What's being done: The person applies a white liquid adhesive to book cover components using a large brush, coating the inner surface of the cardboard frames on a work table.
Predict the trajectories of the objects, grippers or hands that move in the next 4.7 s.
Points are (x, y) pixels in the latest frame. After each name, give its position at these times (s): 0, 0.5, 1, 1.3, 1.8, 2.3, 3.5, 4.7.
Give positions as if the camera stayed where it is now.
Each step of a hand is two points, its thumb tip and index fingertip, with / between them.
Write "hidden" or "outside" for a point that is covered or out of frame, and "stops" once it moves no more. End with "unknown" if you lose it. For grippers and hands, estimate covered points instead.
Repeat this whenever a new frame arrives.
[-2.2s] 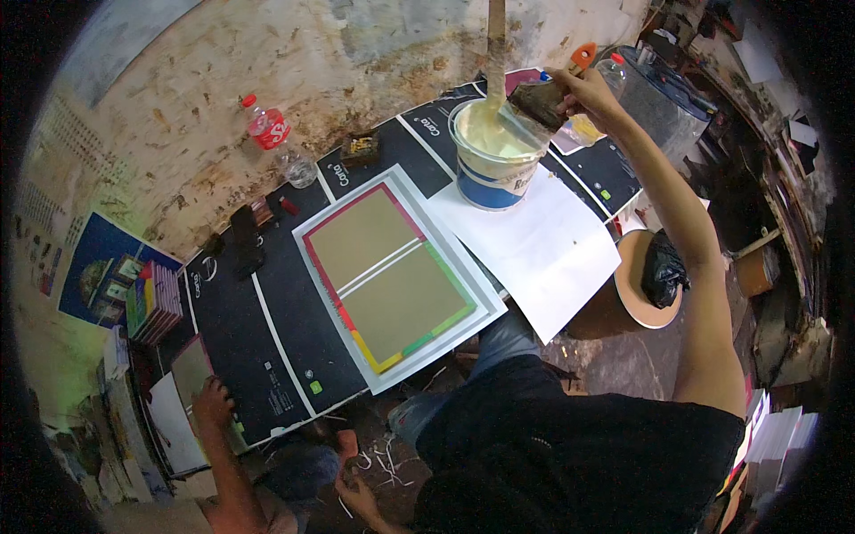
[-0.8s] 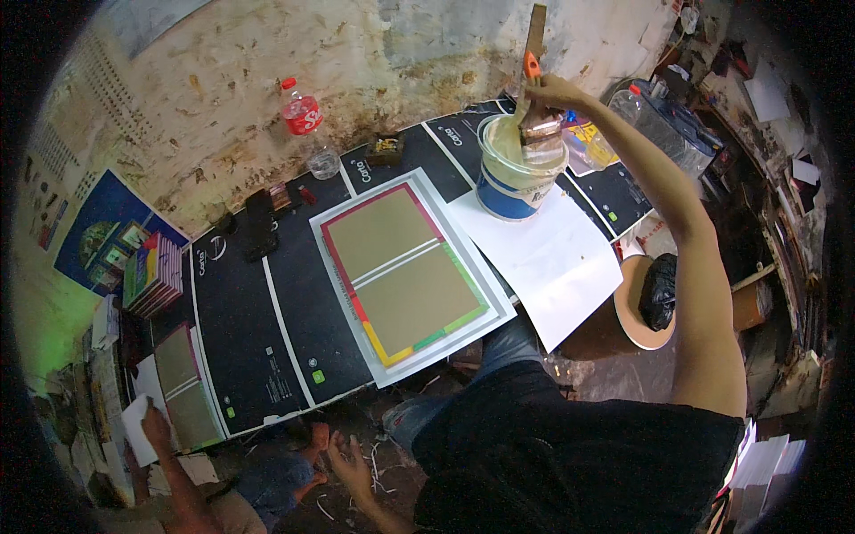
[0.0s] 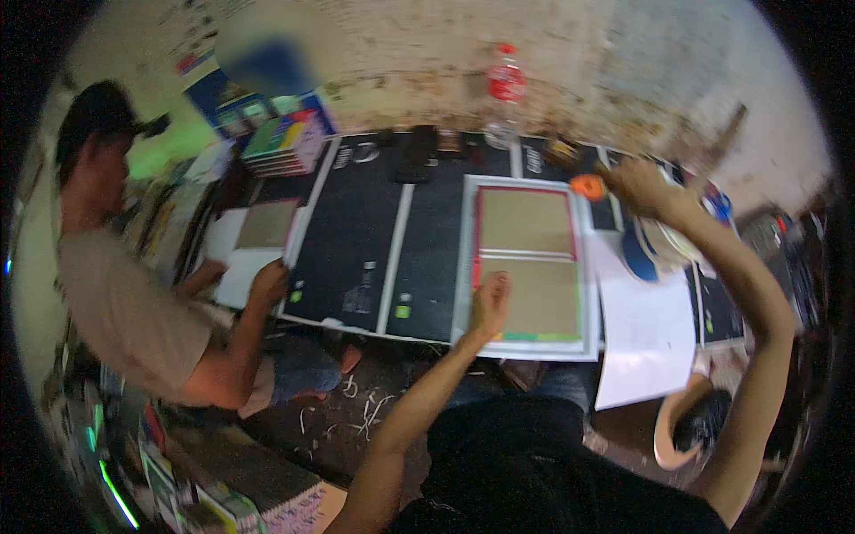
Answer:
wide brush with orange-tipped handle: (608, 186) (561, 213) (576, 257) (608, 296) (562, 293) (643, 291) (607, 326) (558, 249)
left hand: (510, 283)/(509, 277) (525, 289)/(516, 298) (510, 291)/(507, 300) (508, 287)/(508, 300) (502, 281)/(505, 292) (488, 279)/(501, 291) (472, 288)/(491, 299) (489, 285)/(498, 297)
right hand: (621, 193)/(606, 173) (559, 203)/(573, 208) (585, 247)/(585, 247) (608, 286)/(614, 291) (566, 297)/(556, 289) (641, 290)/(645, 283) (605, 318)/(610, 325) (552, 245)/(560, 241)

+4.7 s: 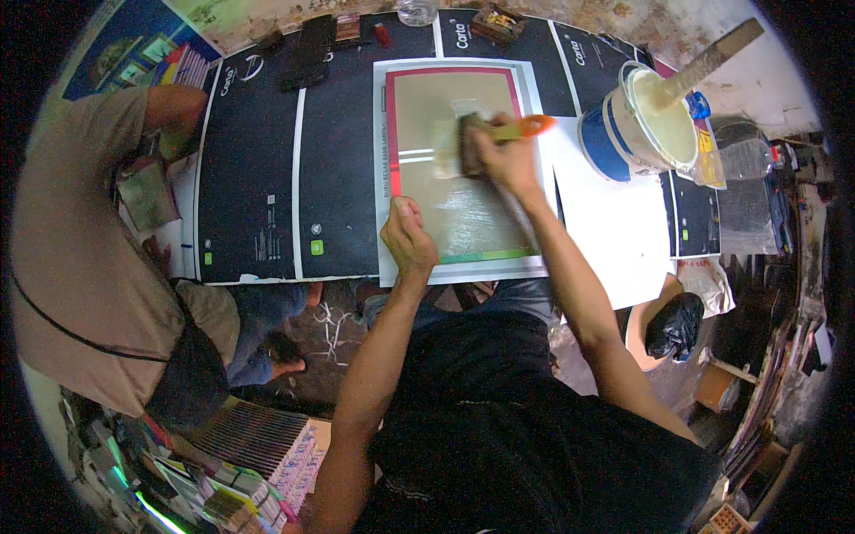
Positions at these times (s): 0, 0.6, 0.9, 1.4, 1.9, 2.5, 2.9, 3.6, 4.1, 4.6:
wide brush with orange-tipped handle: (486, 139) (491, 244) (598, 257) (602, 243) (484, 107) (600, 82) (588, 70) (512, 102) (491, 90) (442, 88)
left hand: (399, 202)/(416, 212) (383, 208)/(408, 215) (383, 206)/(406, 216) (387, 205)/(409, 215) (401, 203)/(417, 214) (405, 201)/(415, 212) (407, 200)/(418, 212) (404, 204)/(417, 219) (405, 207)/(418, 222) (412, 210)/(424, 220)
right hand: (477, 135)/(488, 128) (502, 254)/(480, 247) (581, 271)/(572, 250) (593, 237)/(598, 234) (465, 100)/(476, 98) (588, 76)/(594, 68) (589, 57)/(586, 43) (505, 106)/(506, 96) (489, 89)/(481, 74) (443, 104)/(435, 89)

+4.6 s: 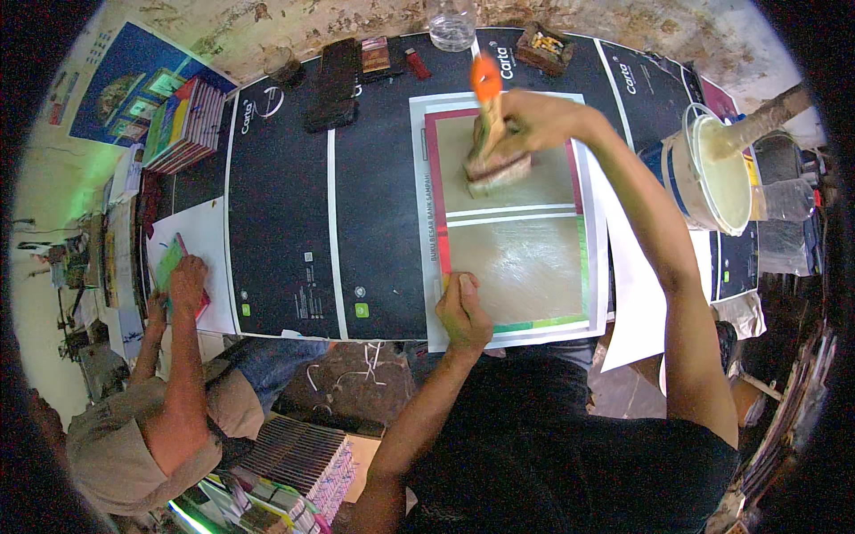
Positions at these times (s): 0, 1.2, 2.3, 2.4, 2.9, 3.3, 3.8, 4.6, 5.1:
wide brush with orange-tipped handle: (494, 139) (552, 104) (666, 242) (650, 247) (423, 258) (436, 310) (453, 355) (453, 328) (550, 390)
left hand: (463, 278)/(475, 284) (460, 277)/(470, 284) (428, 239)/(449, 254) (441, 142)/(455, 158) (515, 101)/(486, 124) (516, 107)/(486, 124) (523, 116)/(477, 125) (526, 123)/(485, 116) (494, 143)/(472, 125)
right hand: (497, 161)/(485, 137) (541, 109)/(546, 97) (651, 231)/(653, 229) (634, 245)/(639, 236) (437, 269)/(420, 247) (454, 304)/(440, 283) (463, 350)/(447, 333) (469, 336)/(453, 322) (544, 386)/(537, 376)

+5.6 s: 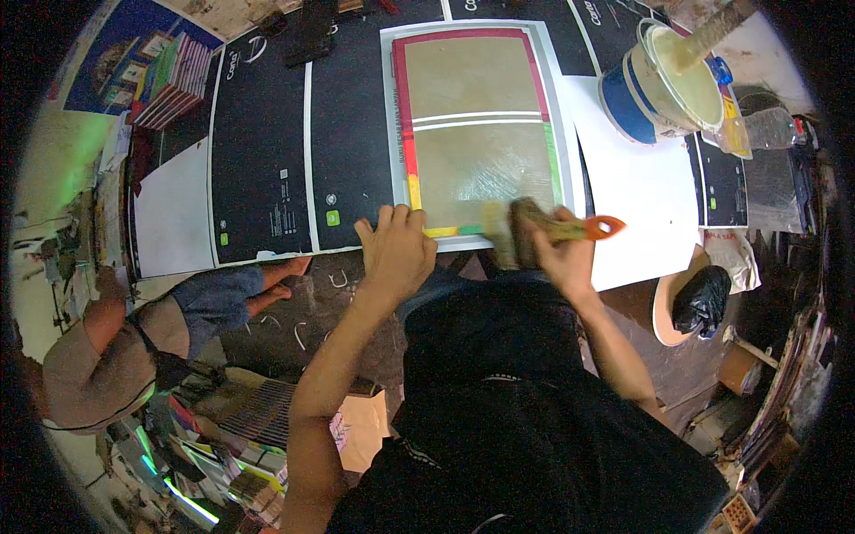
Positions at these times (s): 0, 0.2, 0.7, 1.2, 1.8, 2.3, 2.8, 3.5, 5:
wide brush with orange-tipped handle: (541, 231) (617, 228) (498, 106) (519, 116) (527, 176) (534, 75) (483, 8) (567, 140) (737, 265)
cardboard book cover with colored edges: (477, 120) (477, 120) (477, 120) (477, 120) (477, 120) (477, 120) (477, 120) (477, 120) (257, 183)
left hand: (426, 239)/(420, 220) (432, 233)/(416, 206) (455, 214)/(421, 168) (452, 215)/(419, 171) (442, 221)/(421, 167) (438, 222)/(417, 169) (444, 227)/(424, 171) (430, 223)/(416, 169) (215, 182)/(202, 186)
right hand: (533, 227)/(545, 229) (606, 218)/(614, 223) (487, 98)/(502, 102) (500, 108)/(514, 117) (512, 172)/(530, 178) (510, 76)/(523, 69) (472, 9)/(476, 2) (562, 134)/(572, 140) (745, 288)/(752, 275)

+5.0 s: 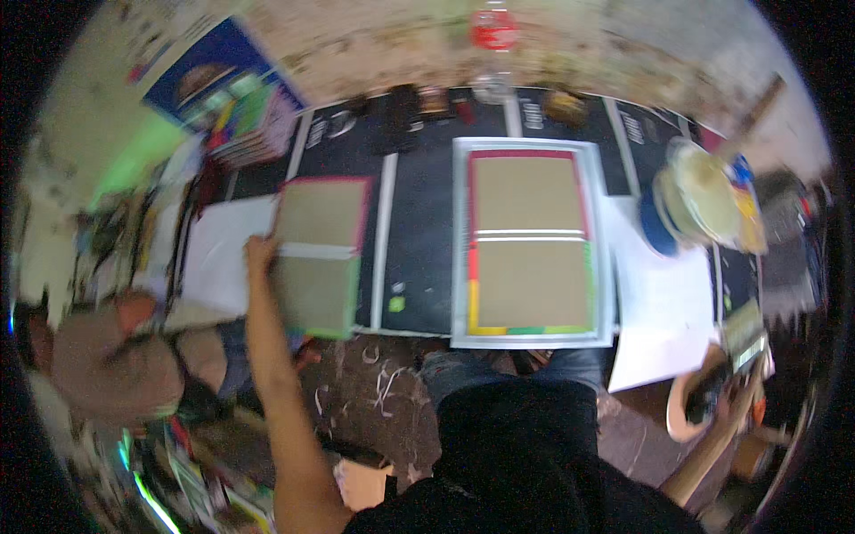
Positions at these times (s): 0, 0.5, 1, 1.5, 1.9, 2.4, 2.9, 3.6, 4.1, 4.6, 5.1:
wide brush with orange-tipped handle: (743, 350) (715, 188) (726, 171) (719, 173) (734, 162) (695, 154) (559, 191) (599, 253) (598, 325) (563, 308) (592, 261)
cardboard book cover with colored edges: (318, 252) (295, 253) stops
left hand: (279, 240)/(264, 239) (278, 293)/(275, 281) (322, 376)/(321, 365) (339, 380)/(338, 368) (354, 396)/(351, 383) (488, 291)/(490, 278) (499, 271)/(499, 277) (455, 278)/(477, 293) (461, 272)/(482, 290) (463, 279)/(485, 295) (464, 280)/(485, 293)
right hand: (749, 368)/(758, 355) (718, 181)/(722, 180) (735, 144)/(730, 154) (717, 145)/(717, 157) (727, 125)/(728, 136) (698, 172)/(677, 129) (559, 182)/(570, 192) (593, 254)/(594, 247) (609, 331)/(593, 330) (561, 305)/(571, 305) (586, 257)/(596, 259)

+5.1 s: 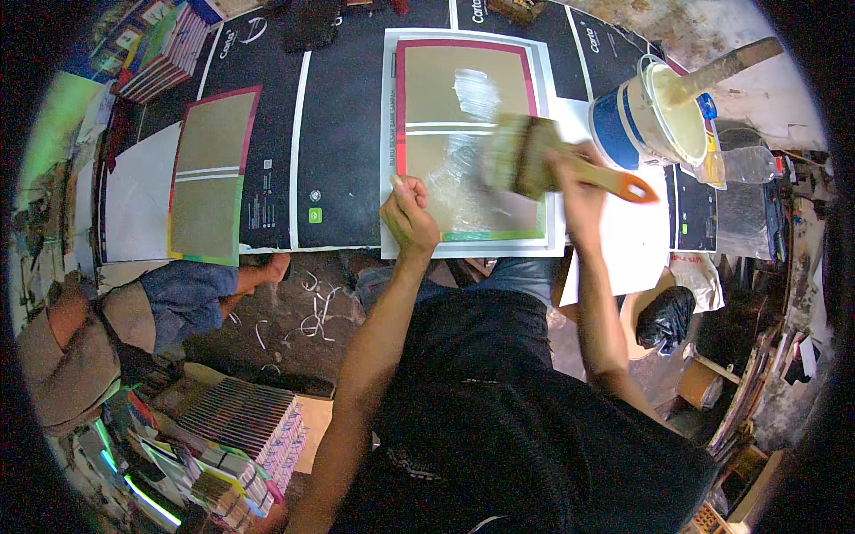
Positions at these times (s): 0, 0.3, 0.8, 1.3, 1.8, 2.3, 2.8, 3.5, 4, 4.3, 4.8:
wide brush with orange-tipped handle: (554, 163) (568, 153) (530, 113) (620, 127) (619, 141) (616, 144) (616, 158) (614, 171) (608, 170) stops
left hand: (398, 178)/(424, 195) (409, 179)/(429, 196) (432, 182)/(434, 189) (445, 168)/(443, 183) (451, 167)/(447, 183) (325, 233)/(331, 235) (309, 429)/(310, 437) (284, 401)/(284, 428) (282, 404)/(296, 412) (283, 399)/(276, 426) (337, 185)/(299, 167)
right hand: (548, 156)/(559, 162) (556, 148)/(565, 145) (513, 110)/(518, 99) (612, 142)/(618, 112) (608, 158)/(618, 126) (611, 151)/(614, 128) (609, 175)/(624, 148) (615, 175)/(615, 156) (611, 174)/(610, 155) (605, 169)/(603, 150) (612, 175)/(609, 157)

